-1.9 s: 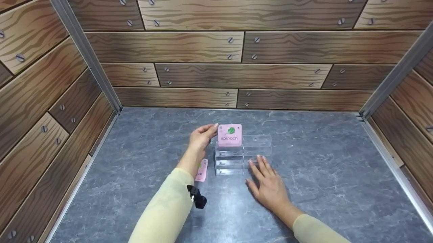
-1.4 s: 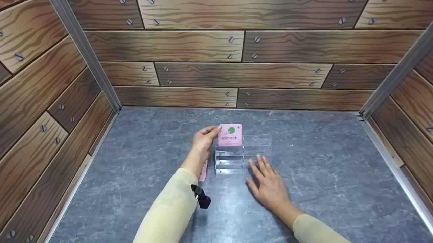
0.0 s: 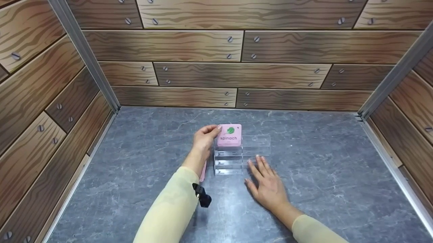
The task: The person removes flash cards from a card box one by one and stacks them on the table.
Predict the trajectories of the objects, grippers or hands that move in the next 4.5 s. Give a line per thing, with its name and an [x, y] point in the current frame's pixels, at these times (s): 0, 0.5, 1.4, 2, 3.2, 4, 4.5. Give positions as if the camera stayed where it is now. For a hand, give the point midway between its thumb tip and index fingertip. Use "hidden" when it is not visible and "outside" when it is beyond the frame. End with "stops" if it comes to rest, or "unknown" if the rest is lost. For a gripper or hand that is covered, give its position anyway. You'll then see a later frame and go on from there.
pink spinach flash card: [229, 135] [229, 135] [229, 135] [228, 135] [221, 127] [210, 124] [200, 126]
left hand: [226, 130] [226, 131] [225, 130] [224, 130] [217, 122] [207, 120] [196, 122]

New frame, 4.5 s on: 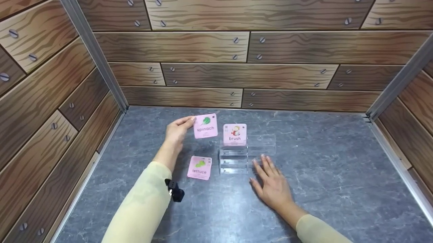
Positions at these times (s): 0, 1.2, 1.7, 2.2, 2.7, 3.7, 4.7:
pink spinach flash card: [206, 126] [197, 146] [199, 153] [200, 158] [200, 161] [200, 164] [200, 166]
left hand: [202, 122] [196, 139] [198, 145] [200, 150] [200, 152] [198, 156] [197, 158]

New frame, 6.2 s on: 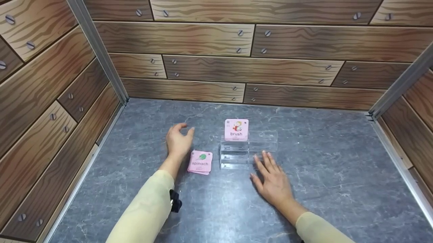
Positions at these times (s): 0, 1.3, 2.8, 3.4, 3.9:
left hand: [198, 129] [230, 125] [235, 126] stops

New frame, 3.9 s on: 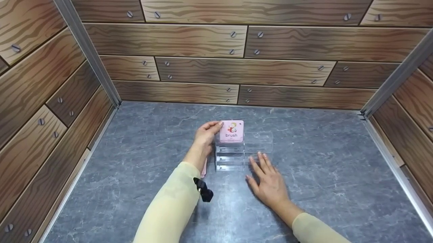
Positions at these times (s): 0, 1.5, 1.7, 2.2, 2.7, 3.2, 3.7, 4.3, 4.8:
pink brush flash card: [231, 131] [231, 131] [230, 130] [229, 128] [227, 124] [222, 120] [216, 119] [207, 123] [201, 128]
left hand: [229, 127] [227, 126] [226, 125] [225, 123] [223, 118] [218, 114] [212, 113] [204, 116] [198, 121]

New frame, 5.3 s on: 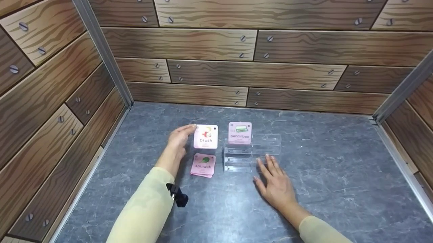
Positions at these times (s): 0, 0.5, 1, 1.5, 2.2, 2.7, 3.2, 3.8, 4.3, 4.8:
pink brush flash card: [206, 136] [205, 143] [201, 152] [201, 157] [198, 160] [198, 163] [197, 163] [195, 163] [206, 160] [206, 160]
left hand: [203, 129] [203, 136] [203, 143] [204, 147] [204, 151] [202, 153] [204, 155] [202, 156] [201, 156] [198, 151]

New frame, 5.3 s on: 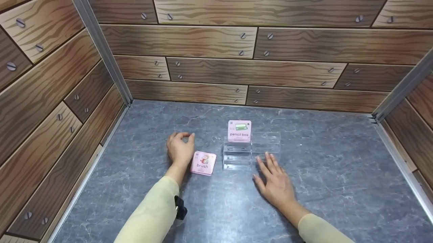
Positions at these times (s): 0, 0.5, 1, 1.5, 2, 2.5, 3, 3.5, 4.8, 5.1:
left hand: [199, 137] [211, 123] [222, 119] [232, 124] stops

